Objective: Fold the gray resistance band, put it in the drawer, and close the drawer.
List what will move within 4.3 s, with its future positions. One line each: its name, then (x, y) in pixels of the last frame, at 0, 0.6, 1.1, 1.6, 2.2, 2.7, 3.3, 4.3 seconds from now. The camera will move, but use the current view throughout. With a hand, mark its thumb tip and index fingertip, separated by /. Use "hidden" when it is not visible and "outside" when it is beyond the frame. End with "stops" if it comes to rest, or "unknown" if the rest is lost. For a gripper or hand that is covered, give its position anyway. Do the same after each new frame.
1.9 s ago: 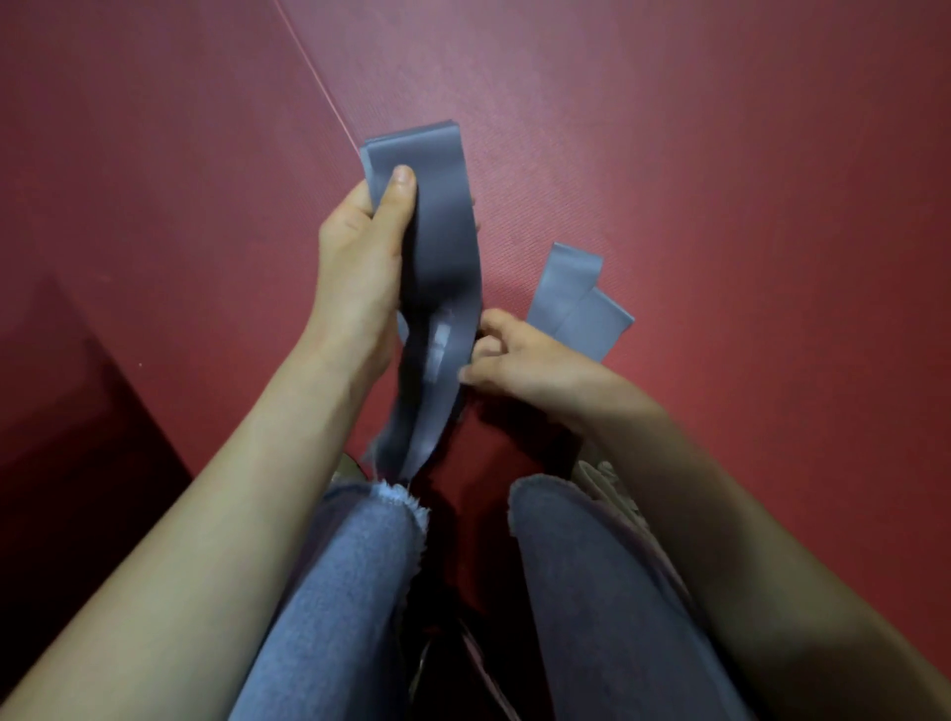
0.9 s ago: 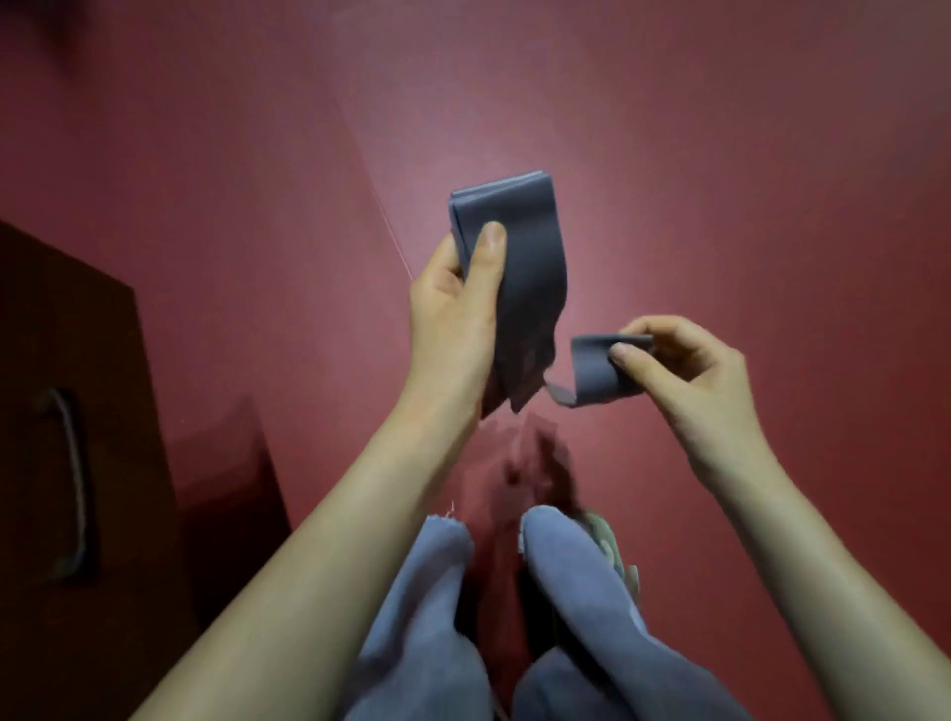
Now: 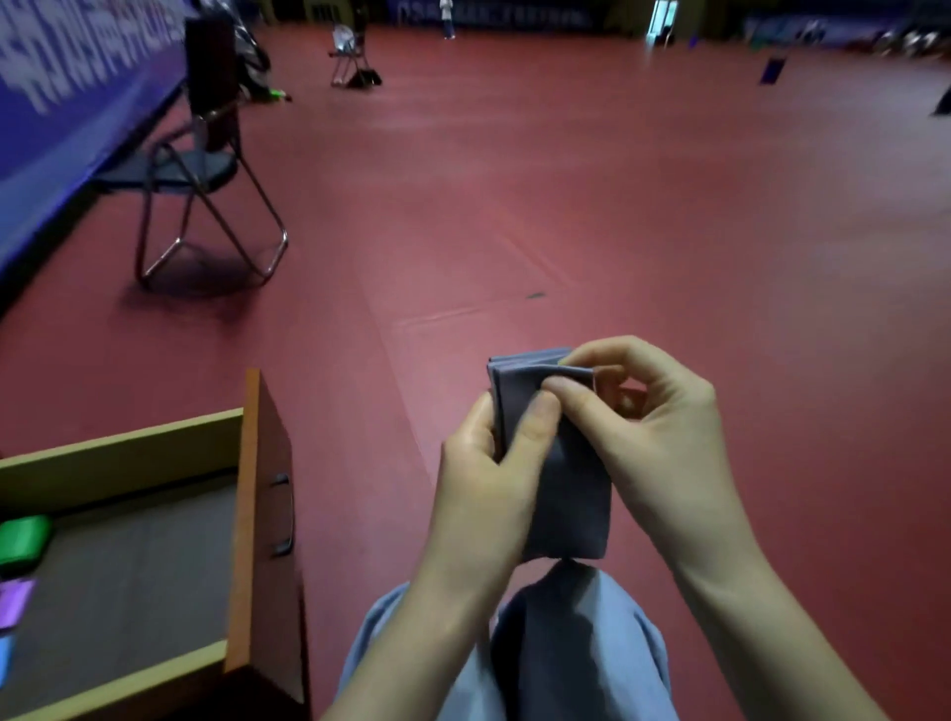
bundle of gray resistance bands: (553, 453) (562, 643) (559, 612) outside (497, 695) (508, 643) (502, 627) (511, 612)
left hand: (547, 382)/(574, 391) (543, 420)/(595, 391) (555, 521)/(595, 523) (511, 559)/(560, 587) (517, 583)/(544, 571) (538, 616)/(535, 545) (503, 570)/(521, 543) (486, 536)/(538, 578)
right hand: (535, 385)/(556, 387) (534, 423)/(520, 413) (582, 398)/(604, 391) (558, 503)/(519, 466) (599, 617)/(487, 586) (523, 605)/(509, 545) (507, 614)/(491, 541) (520, 553)/(554, 516)

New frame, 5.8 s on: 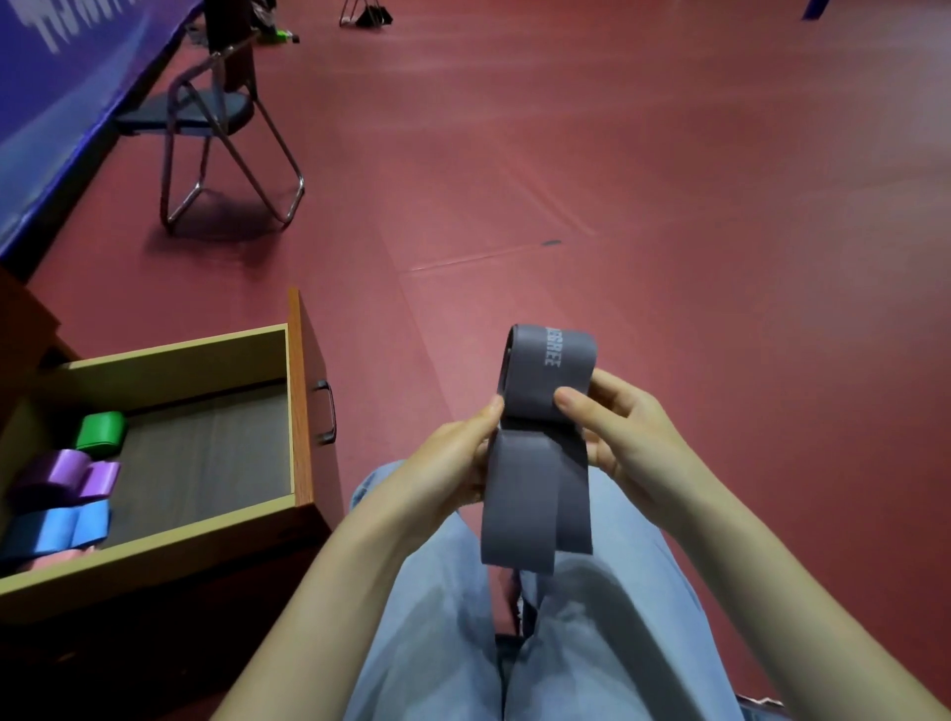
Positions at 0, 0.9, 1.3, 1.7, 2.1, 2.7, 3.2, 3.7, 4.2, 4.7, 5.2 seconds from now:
bundle of gray resistance bands: (541, 434) (516, 468) (514, 429) (545, 457) (380, 502) outside (52, 461) (74, 522) (79, 524) (68, 510) (68, 510)
left hand: (503, 394)/(544, 420) (513, 396)/(542, 415) (508, 376)/(517, 375) (505, 383)/(502, 368) (385, 398)/(386, 389) (184, 417)/(165, 413) (111, 471)/(112, 479) (97, 541)/(102, 542) (108, 541)/(92, 530) (133, 508)/(131, 499) (312, 434)/(299, 420)
right hand: (553, 392)/(534, 370) (571, 481)/(509, 414) (541, 436)/(514, 392) (532, 432)/(495, 406) (406, 447)/(377, 438) (203, 436)/(197, 436) (121, 467)/(130, 464) (123, 539)/(135, 538) (119, 540)/(157, 515) (198, 449)/(199, 447) (297, 463)/(301, 421)

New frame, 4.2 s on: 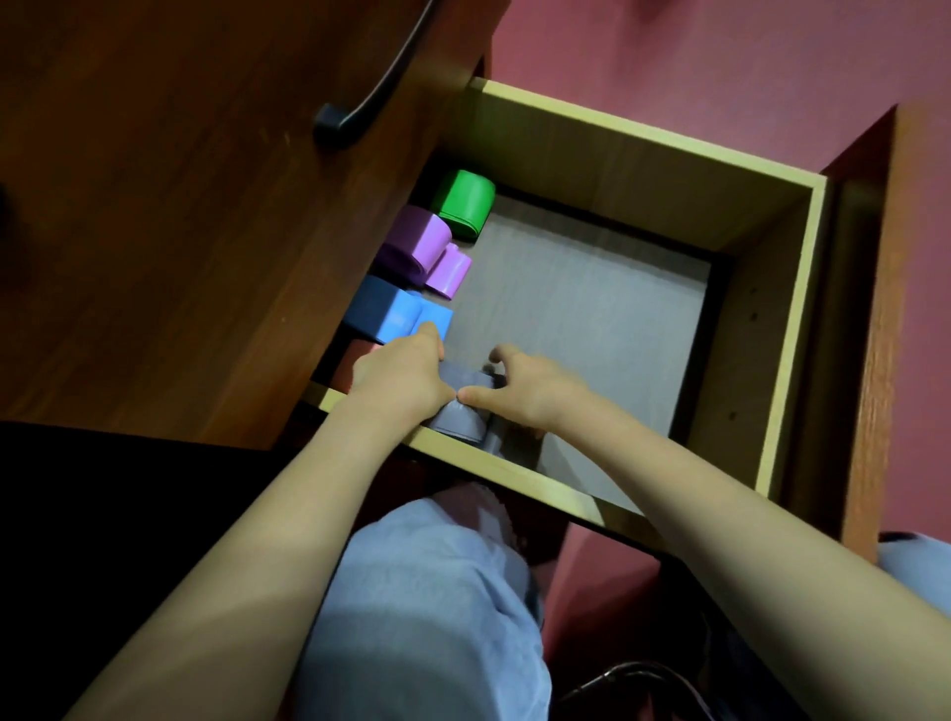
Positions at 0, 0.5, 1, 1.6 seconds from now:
bundle of gray resistance bands: (467, 406) (508, 452) stops
wooden drawer with black handle: (580, 320) (580, 320) (595, 338) (585, 345)
left hand: (447, 380)/(436, 353) (496, 372)/(493, 350) (873, 513)/(811, 425) (844, 474)/(799, 413)
right hand: (459, 388)/(491, 363) (621, 359)/(609, 342) (798, 530)/(826, 441) (797, 534)/(761, 460)

